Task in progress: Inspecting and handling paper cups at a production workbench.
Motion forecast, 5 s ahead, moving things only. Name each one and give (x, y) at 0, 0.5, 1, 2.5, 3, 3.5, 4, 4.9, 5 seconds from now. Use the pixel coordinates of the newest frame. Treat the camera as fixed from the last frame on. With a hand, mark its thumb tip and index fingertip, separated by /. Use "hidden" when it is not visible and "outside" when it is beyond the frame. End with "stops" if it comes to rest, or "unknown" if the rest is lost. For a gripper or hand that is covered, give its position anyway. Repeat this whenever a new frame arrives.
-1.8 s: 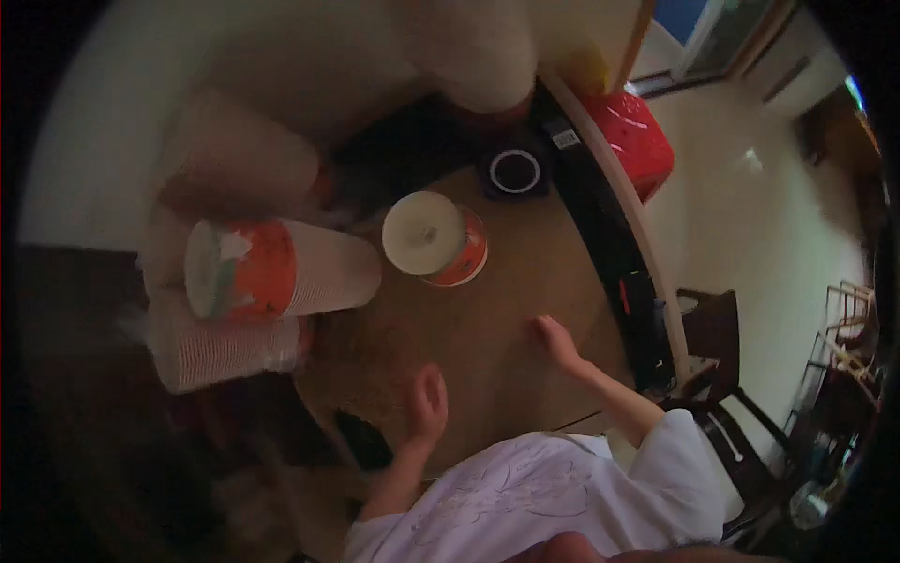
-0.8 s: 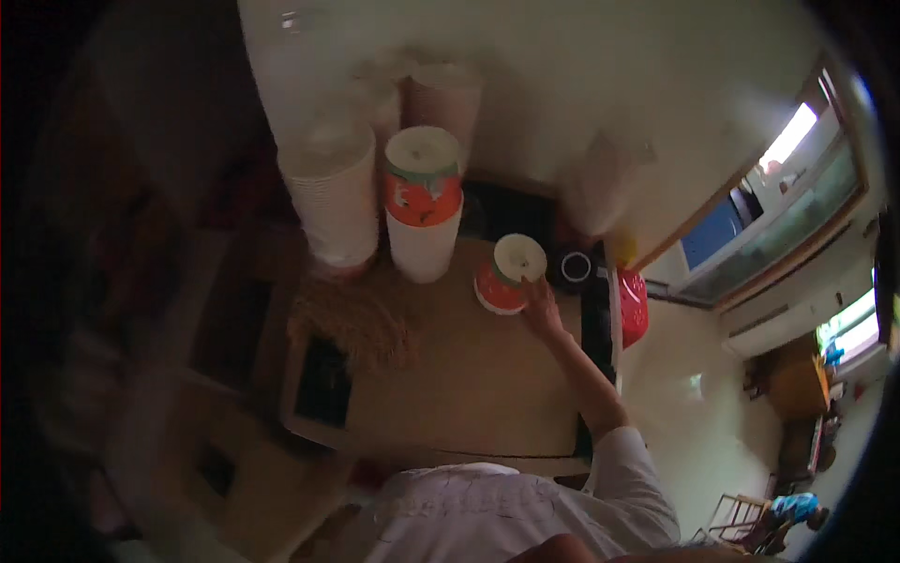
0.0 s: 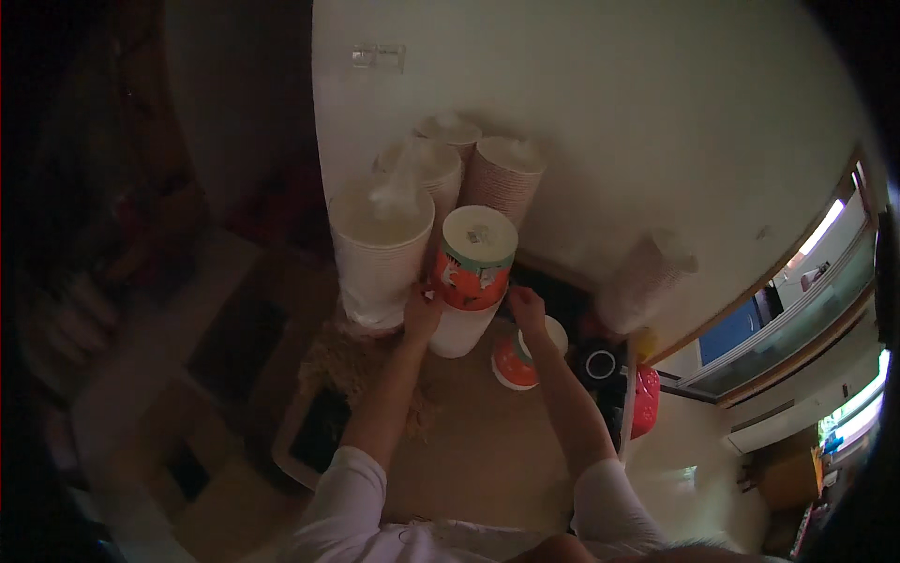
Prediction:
orange printed paper cup: (474, 259) (472, 254) (479, 236) (504, 453) stops
piece of brown twine: hidden hidden hidden hidden (428, 505) (458, 515) (496, 512) (492, 497) (492, 500)
left hand: (438, 292)/(430, 286) (438, 295)/(428, 293) (439, 285)/(438, 294) (379, 412)/(372, 408) (435, 527)/(434, 525) (457, 532)/(458, 526) (426, 527)/(423, 525) (443, 461)/(440, 452) (457, 460)/(461, 446)
right hand: (510, 292)/(510, 288) (509, 287)/(505, 295) (511, 283)/(509, 288) (522, 494)/(521, 488) (463, 514)/(451, 514) (465, 515)/(466, 512) (575, 478)/(568, 469) (504, 493)/(502, 490) (508, 497)/(506, 495)

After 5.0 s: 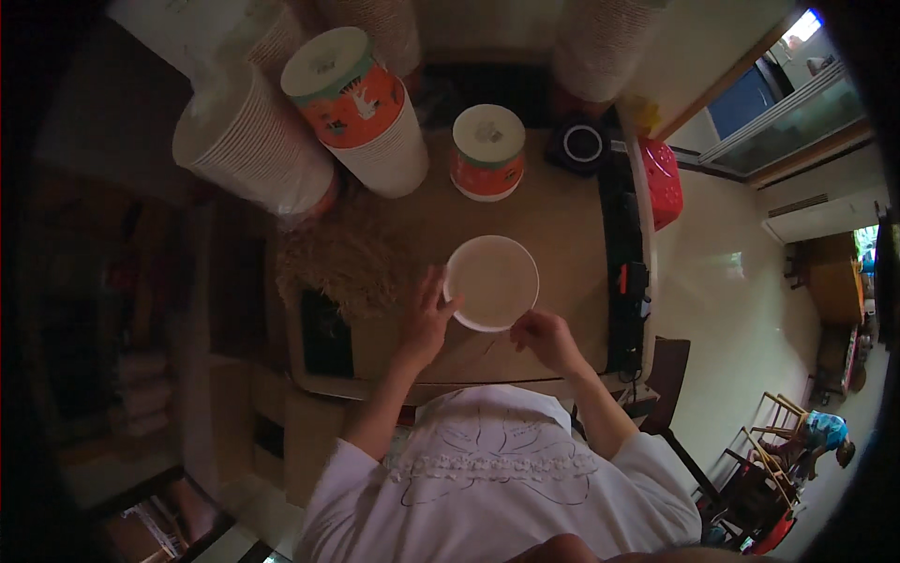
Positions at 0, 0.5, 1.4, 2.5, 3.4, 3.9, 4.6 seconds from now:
orange printed paper cup: (491, 283) (471, 269) (474, 269) (485, 285) (486, 285) (485, 285) (493, 277)
piece of brown twine: (499, 341) (496, 323) (499, 330) (479, 327) (471, 333) (473, 338) (477, 350)
left hand: (449, 306)/(446, 289) (487, 310)/(487, 298) (491, 308)/(498, 293) (472, 329)/(468, 324) (465, 344)/(464, 340) (472, 346)/(471, 349) (465, 348)/(475, 348)
right hand: (516, 333)/(514, 331) (502, 310)/(501, 303) (503, 314)/(502, 307) (491, 324)/(493, 324) (488, 324)/(489, 321) (485, 328)/(486, 327) (487, 349)/(488, 343)

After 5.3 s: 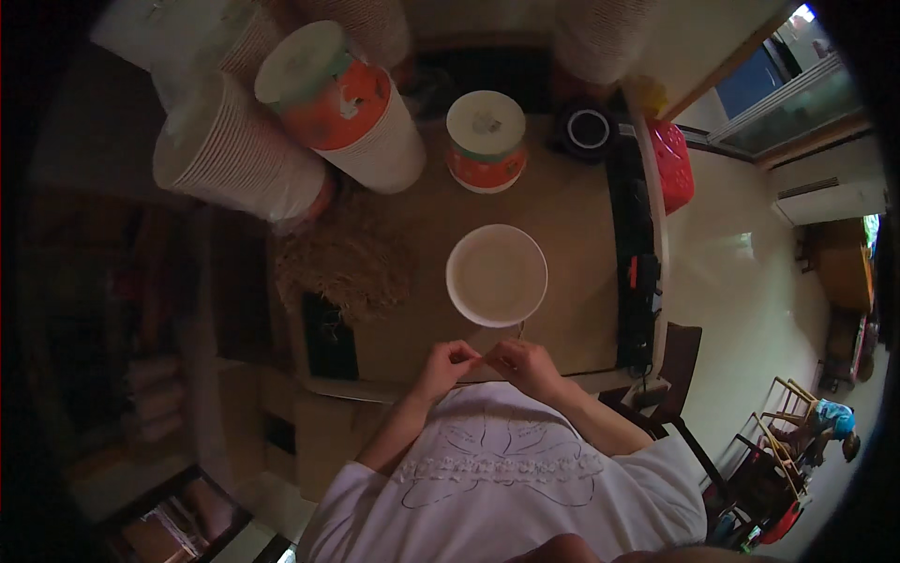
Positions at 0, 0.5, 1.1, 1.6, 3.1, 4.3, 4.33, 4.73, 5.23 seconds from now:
orange printed paper cup: (496, 276) (491, 268) (483, 281) (487, 285) (488, 279) (482, 300) stops
piece of brown twine: (484, 358) (503, 325) (495, 317) (518, 325) (506, 311) (524, 312) stops
left hand: (477, 359)/(477, 360) (483, 317)/(489, 311) (490, 318)/(497, 294) (515, 318)/(519, 296) (498, 304)/(504, 291) (517, 311)/(514, 305) (519, 311)/(515, 304) (528, 316)/(523, 302) (518, 308)/(516, 302)
right hand: (494, 363)/(492, 360) (509, 329)/(511, 325) (505, 317)/(505, 310) (522, 314)/(521, 309) (509, 302)/(512, 299) (528, 312)/(529, 294) stops

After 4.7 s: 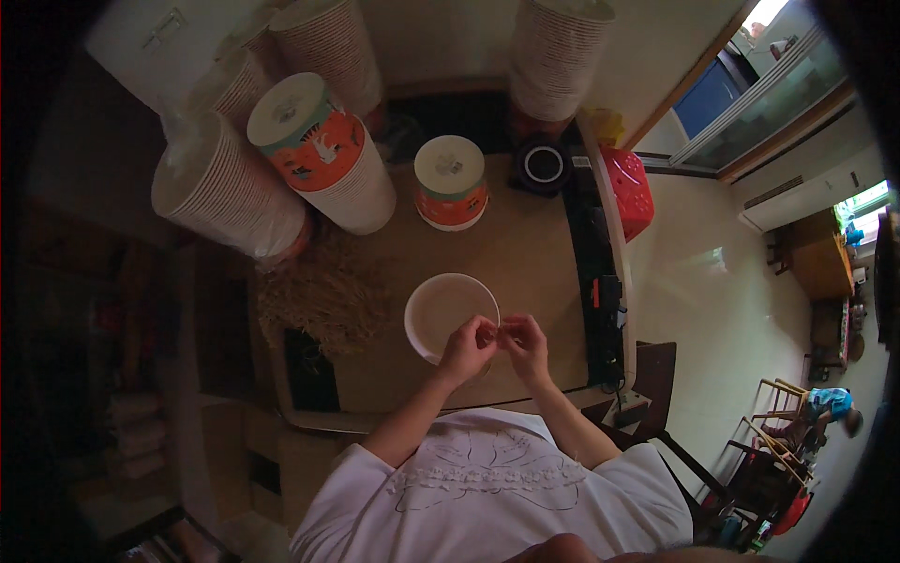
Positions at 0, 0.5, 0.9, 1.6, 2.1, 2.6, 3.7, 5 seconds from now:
left hand: (497, 341)/(491, 328) (487, 334)/(484, 330) (475, 323)/(478, 326) (492, 329)/(495, 333) (495, 338)/(494, 337) (493, 340)/(492, 336) (494, 338)/(495, 333) (500, 335)/(498, 332)

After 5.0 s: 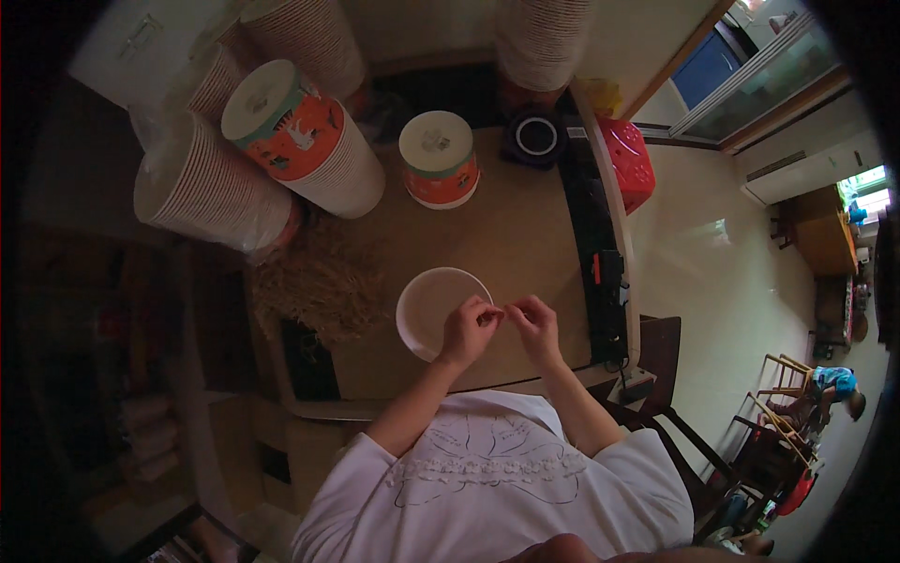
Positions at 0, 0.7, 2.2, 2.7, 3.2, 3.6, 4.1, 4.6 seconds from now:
orange printed paper cup: (443, 312) (443, 312) (439, 305) (426, 303) (419, 304) (410, 299) (410, 292) (415, 281)
piece of brown twine: (502, 312) (505, 310) (496, 313) (480, 321) (471, 322) (456, 323) (453, 324) (460, 334)
left hand: (498, 316)/(495, 312) (499, 315)/(498, 308) (480, 337)/(493, 303) (457, 336)/(474, 305) (454, 337)/(465, 318) (446, 324)/(445, 313) (446, 323)/(443, 313) (423, 331)/(427, 323)
right hand: (508, 310)/(510, 311) (514, 305)/(511, 305) (508, 310)/(506, 312) (493, 321)/(496, 323) (477, 324)/(477, 324) (465, 325)/(465, 324) (460, 325)/(458, 324) (490, 338)/(487, 337)

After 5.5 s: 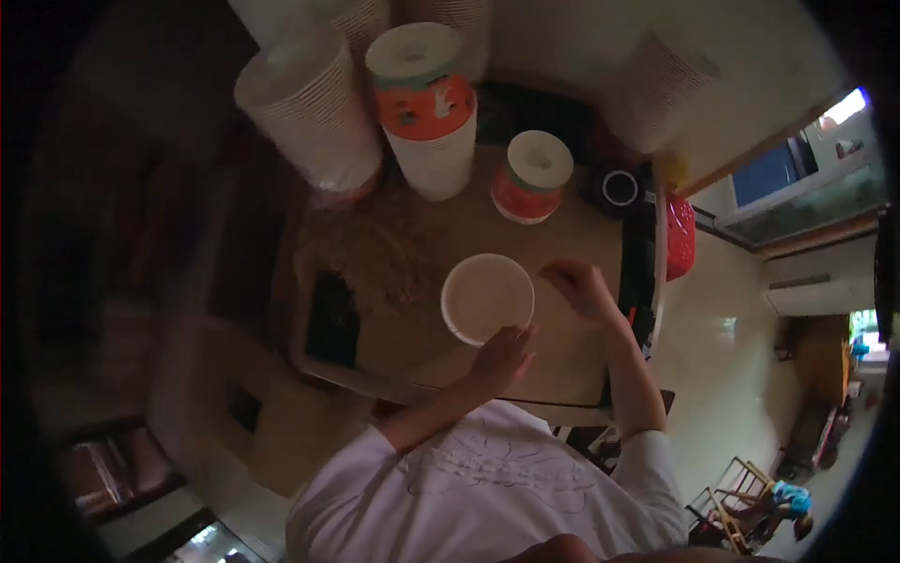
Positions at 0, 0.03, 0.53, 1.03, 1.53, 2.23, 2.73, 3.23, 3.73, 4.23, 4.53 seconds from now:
orange printed paper cup: (488, 298) (488, 300) (467, 304) (464, 305) (464, 305) (464, 302) (456, 297) (479, 295) stops
piece of brown twine: (539, 303) (539, 300) (543, 323) (555, 329) (533, 339) (499, 321) (501, 311) (487, 318) (493, 319) (495, 319) (500, 321)
left hand: (523, 354)/(528, 337) (523, 351)/(527, 335) (467, 355)/(473, 348) (549, 346)/(558, 325) (524, 353)/(523, 353) (498, 320)/(494, 310) (487, 327)/(487, 306) (475, 319)/(479, 303) (483, 320)/(481, 311) (492, 321)/(490, 313) (496, 322)/(493, 312)
right hand: (551, 277)/(546, 274) (551, 278)/(547, 274) (590, 294)/(587, 291) (564, 342)/(559, 344) (540, 347)/(531, 356) (508, 322)/(503, 318) (512, 308)/(509, 308) (497, 314)/(501, 310) (501, 319)/(505, 315) (500, 322)/(507, 313) (511, 319)/(515, 311)

